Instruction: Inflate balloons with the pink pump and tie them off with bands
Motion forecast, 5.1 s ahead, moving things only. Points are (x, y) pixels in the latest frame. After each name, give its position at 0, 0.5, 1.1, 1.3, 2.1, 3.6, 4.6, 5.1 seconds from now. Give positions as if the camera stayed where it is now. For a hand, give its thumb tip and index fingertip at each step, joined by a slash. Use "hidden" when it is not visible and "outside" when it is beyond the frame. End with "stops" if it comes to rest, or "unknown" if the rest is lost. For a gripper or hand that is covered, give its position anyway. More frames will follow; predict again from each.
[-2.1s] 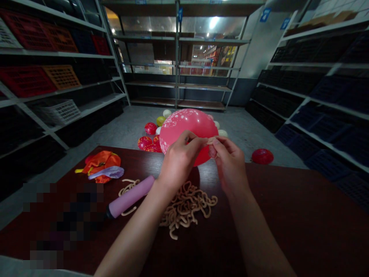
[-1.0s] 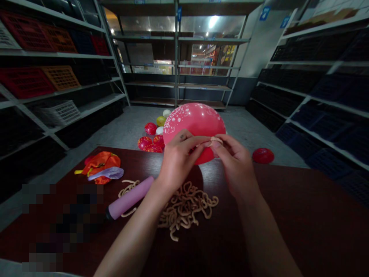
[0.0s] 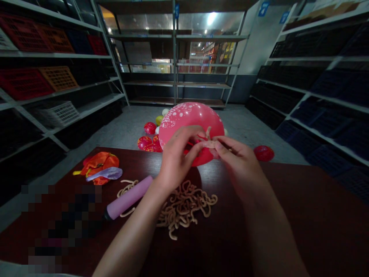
pink balloon with white print: (191, 129) (191, 119) (213, 117) (214, 119) (206, 125) (102, 133) stops
tan tying band: (208, 140) (208, 137) (192, 139) (200, 139) (185, 140) hidden hidden hidden
pink hand pump: (127, 199) (127, 199) (127, 199) (127, 199) (127, 199) (127, 199) (150, 197) (191, 180)
bunch of deflated balloons, mostly orange: (100, 167) (100, 167) (100, 167) (100, 167) (100, 167) (100, 167) (112, 174) (112, 175)
left hand: (204, 144)/(207, 137) (201, 144)/(211, 140) (183, 127)/(187, 130) (196, 133)/(199, 128) (180, 126)/(182, 129) (97, 173)/(102, 165) (108, 175)/(116, 168) (117, 184)/(119, 184)
right hand: (212, 142)/(207, 142) (210, 141)/(207, 147) (200, 147)/(199, 156) (206, 142)/(203, 148) (195, 149)/(196, 160) (147, 195)/(143, 191) (153, 202)/(148, 188) (188, 189)/(190, 173)

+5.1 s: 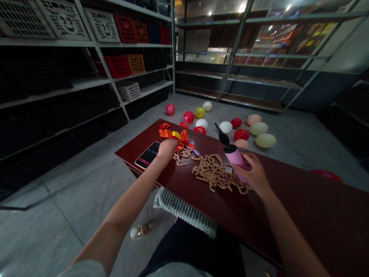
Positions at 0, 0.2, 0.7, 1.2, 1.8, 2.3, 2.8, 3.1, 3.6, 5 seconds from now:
pink hand pump: (235, 159) (241, 164) (243, 167) (238, 170) (249, 169) (247, 169) (254, 170) (260, 170) (250, 172) (243, 181)
yellow Hello Kitty balloon: hidden hidden hidden (175, 119) (238, 144) (232, 146) (239, 153) (244, 157) (234, 146) (212, 140)
left hand: (177, 144)/(177, 145) (170, 136)/(170, 137) (173, 133)/(174, 131) (176, 111)/(173, 117) (238, 144)/(237, 147) (238, 151)/(233, 147) unknown
right hand: (233, 163)/(236, 154) (239, 163)/(239, 157) (244, 164)/(238, 161) (240, 165)/(235, 163) (248, 164)/(237, 162) (248, 164)/(236, 160) (257, 164)/(244, 164) (263, 164)/(245, 159) (254, 167)/(236, 162) (239, 174)/(230, 172)

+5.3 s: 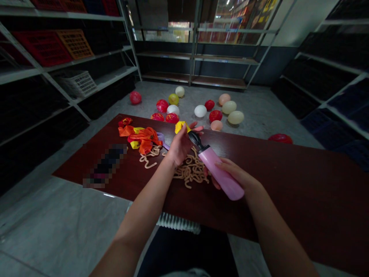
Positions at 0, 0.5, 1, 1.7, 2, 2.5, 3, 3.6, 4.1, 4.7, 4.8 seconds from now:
pink hand pump: (218, 170) (216, 173) (207, 181) (239, 178) (241, 173) (226, 170) (223, 181) (245, 174) (222, 174) (228, 179) (233, 179)
yellow Hello Kitty balloon: (180, 127) (177, 128) (158, 145) (127, 125) (187, 123) (169, 137) (91, 136) (193, 131) (141, 138) (68, 124) (75, 115)
left hand: (189, 124)/(198, 123) (192, 124)/(205, 126) (171, 129)/(180, 145) (169, 109)/(177, 140) (220, 124)/(220, 150) (197, 133)/(199, 152) (141, 121)/(149, 151) (231, 132)/(226, 158) (177, 131)/(180, 152) (137, 111)/(151, 145) (152, 108)/(164, 142)
right hand: (213, 164)/(205, 165) (205, 174)/(203, 162) (207, 187)/(210, 168) (228, 174)/(236, 165) (232, 172)/(239, 164) (226, 174)/(232, 165) (220, 178)/(224, 166) (230, 173)/(240, 165) (220, 176)/(227, 165) (221, 178)/(229, 168) (223, 178)/(232, 168)

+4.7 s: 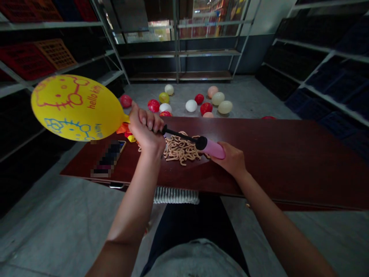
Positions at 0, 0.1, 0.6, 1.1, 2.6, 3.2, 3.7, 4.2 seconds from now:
pink hand pump: (211, 148) (215, 147) (223, 142) (206, 150) (206, 146) (205, 147) (222, 139) (209, 145)
yellow Hello Kitty balloon: (78, 108) (83, 99) (167, 98) (112, 123) (134, 117) (37, 90) (138, 56) (142, 110)
left hand: (128, 97)/(143, 123) (139, 93)/(153, 118) (201, 102)/(204, 125) (151, 113)/(156, 133) (167, 116)/(169, 129) (124, 92)/(133, 116) (185, 83)/(197, 111) (175, 105)/(180, 126)
right hand: (210, 154)/(216, 145) (212, 153)/(218, 144) (216, 148)/(224, 143) (208, 154)/(212, 145) (209, 152)/(214, 143) (209, 154)/(212, 143) (216, 148)/(224, 139) (211, 153)/(217, 143)

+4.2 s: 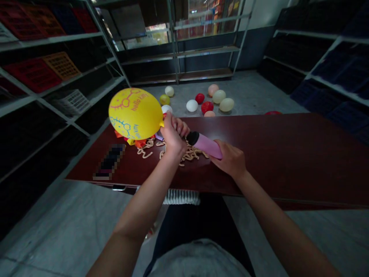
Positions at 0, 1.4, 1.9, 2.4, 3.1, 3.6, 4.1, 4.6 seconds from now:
pink hand pump: (206, 145) (211, 142) (199, 151) (206, 147) (208, 144) (198, 151) (204, 148) (213, 141)
yellow Hello Kitty balloon: (135, 114) (151, 111) (103, 126) (54, 117) (142, 120) (101, 133) (73, 119) (146, 91)
left hand: (168, 107)/(174, 127) (183, 109)/(186, 124) (141, 118)/(144, 132) (123, 101)/(134, 124) (175, 114)/(180, 129) (143, 122)/(148, 137) (116, 106)/(126, 123) (180, 103)/(188, 121)
right hand: (209, 152)/(214, 142) (211, 149)/(218, 140) (204, 157)/(207, 145) (209, 154)/(212, 144) (209, 152)/(213, 141) (202, 158)/(206, 144) (205, 156)/(209, 143) (211, 149)/(218, 141)

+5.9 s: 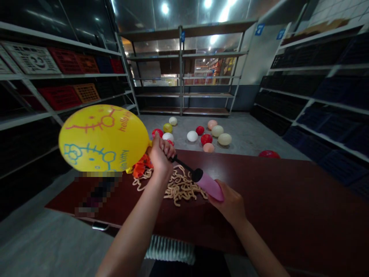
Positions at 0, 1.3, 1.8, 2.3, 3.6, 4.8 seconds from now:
pink hand pump: (209, 185) (190, 197) (211, 182) (204, 180) (214, 177) (199, 187)
yellow Hello Kitty balloon: (104, 139) (67, 170) (121, 117) (144, 139) (173, 110) (85, 136)
left hand: (156, 128)/(162, 149) (114, 153)/(120, 171) (167, 128)/(171, 147) (176, 141)/(179, 156) (194, 133)/(194, 151) (136, 135)/(139, 152)
right hand: (210, 191)/(212, 180) (199, 201)/(200, 188) (210, 189)/(217, 179) (205, 189)/(211, 178) (212, 187)/(218, 178) (202, 194)/(208, 182)

